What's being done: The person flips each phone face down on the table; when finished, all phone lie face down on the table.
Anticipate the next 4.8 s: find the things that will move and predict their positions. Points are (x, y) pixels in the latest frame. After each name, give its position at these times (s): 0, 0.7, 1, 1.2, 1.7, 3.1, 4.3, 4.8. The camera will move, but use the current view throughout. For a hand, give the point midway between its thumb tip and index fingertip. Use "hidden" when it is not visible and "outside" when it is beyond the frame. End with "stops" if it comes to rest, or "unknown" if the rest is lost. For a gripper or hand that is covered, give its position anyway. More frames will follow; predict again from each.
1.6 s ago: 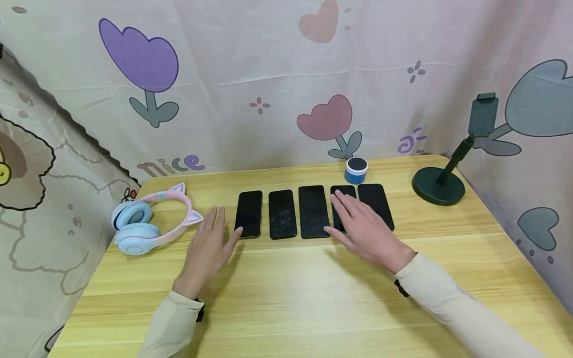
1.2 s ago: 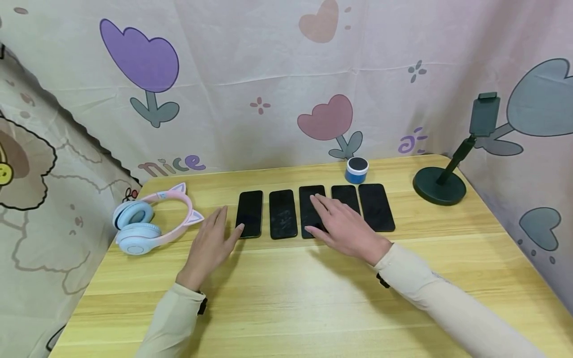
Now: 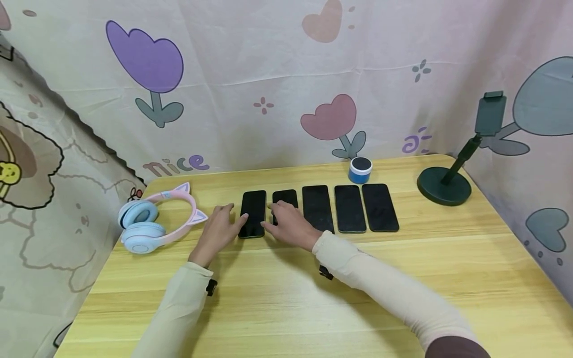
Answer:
phone with light blue back: (252, 214) (252, 214) (253, 213) (251, 213) (248, 213) (241, 214) stops
left hand: (231, 210) (235, 221) (237, 221) (236, 215) (234, 217) (225, 216) (223, 209) (226, 209)
right hand: (258, 215) (253, 217) (252, 218) (251, 219) (246, 220) (240, 214) (237, 211) (237, 208)

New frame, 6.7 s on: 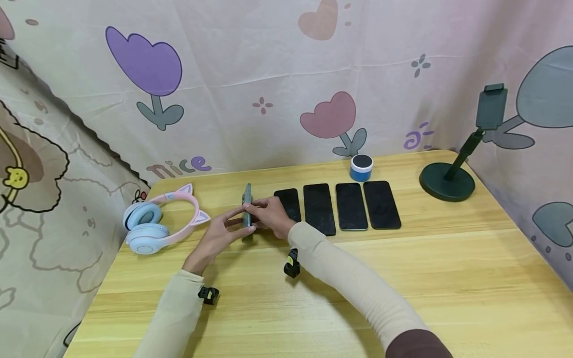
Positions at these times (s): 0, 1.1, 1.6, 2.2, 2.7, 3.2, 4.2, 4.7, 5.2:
left hand: (243, 217) (239, 221) (238, 221) (238, 216) (248, 212) (260, 211) (271, 226) (272, 223) (270, 219)
right hand: (237, 206) (249, 214) (249, 217) (252, 213) (268, 205) (288, 206) (290, 212) (288, 212) (284, 213)

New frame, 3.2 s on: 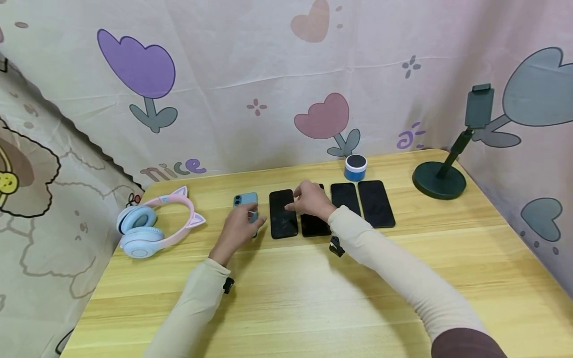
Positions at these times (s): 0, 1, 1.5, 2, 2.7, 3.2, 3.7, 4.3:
black phone with rounded corners: (283, 214) (283, 214) (280, 213) (278, 213) (275, 212) (272, 211) stops
left hand: (256, 212) (266, 226) (268, 224) (265, 220) (262, 215) (258, 214) (257, 212) (261, 207)
right hand: (283, 207) (285, 213) (284, 212) (280, 214) (276, 214) (273, 216) (267, 210) (264, 204)

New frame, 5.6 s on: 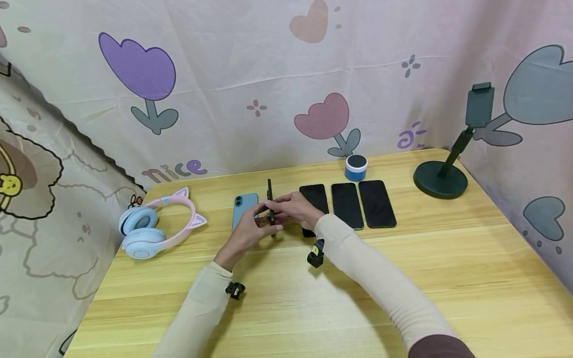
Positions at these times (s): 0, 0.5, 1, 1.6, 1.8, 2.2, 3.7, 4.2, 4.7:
left hand: (270, 215) (271, 217) (269, 219) (270, 219) (270, 220) (269, 220) (295, 219) (300, 225) (303, 224)
right hand: (262, 203) (263, 202) (267, 202) (271, 208) (272, 211) (275, 216) (317, 206) (319, 213) (317, 215)

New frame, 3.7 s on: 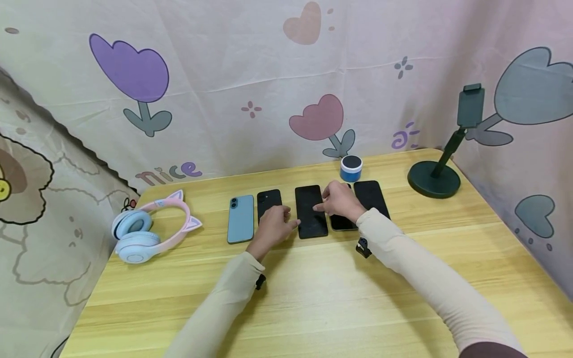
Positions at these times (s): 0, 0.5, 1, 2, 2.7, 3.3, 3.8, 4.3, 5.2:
large dark phone with square corners: (311, 212) (311, 212) (310, 211) (307, 209) (302, 208) (299, 208) (297, 207) stops
left hand: (290, 221) (296, 226) (299, 225) (295, 221) (290, 212) (289, 211) (292, 211) (294, 207) (297, 214)
right hand: (313, 207) (314, 214) (313, 215) (309, 214) (301, 212) (295, 208) (292, 206) (289, 203) (290, 202)

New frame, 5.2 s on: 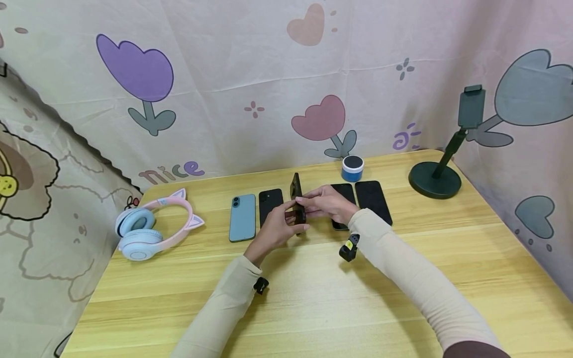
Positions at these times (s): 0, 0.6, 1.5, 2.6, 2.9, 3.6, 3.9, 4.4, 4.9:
phone with pale metallic edges: (344, 206) (344, 206) (344, 206) (344, 206) (344, 206) (341, 207) (338, 207) (334, 205) (330, 203)
left hand: (299, 213) (301, 219) (304, 219) (325, 227) (331, 228) (332, 228) (332, 226) (326, 222) (322, 209)
right hand: (292, 201) (299, 202) (307, 204) (345, 202) (348, 206) (344, 208) (341, 204) (335, 203) (328, 200)

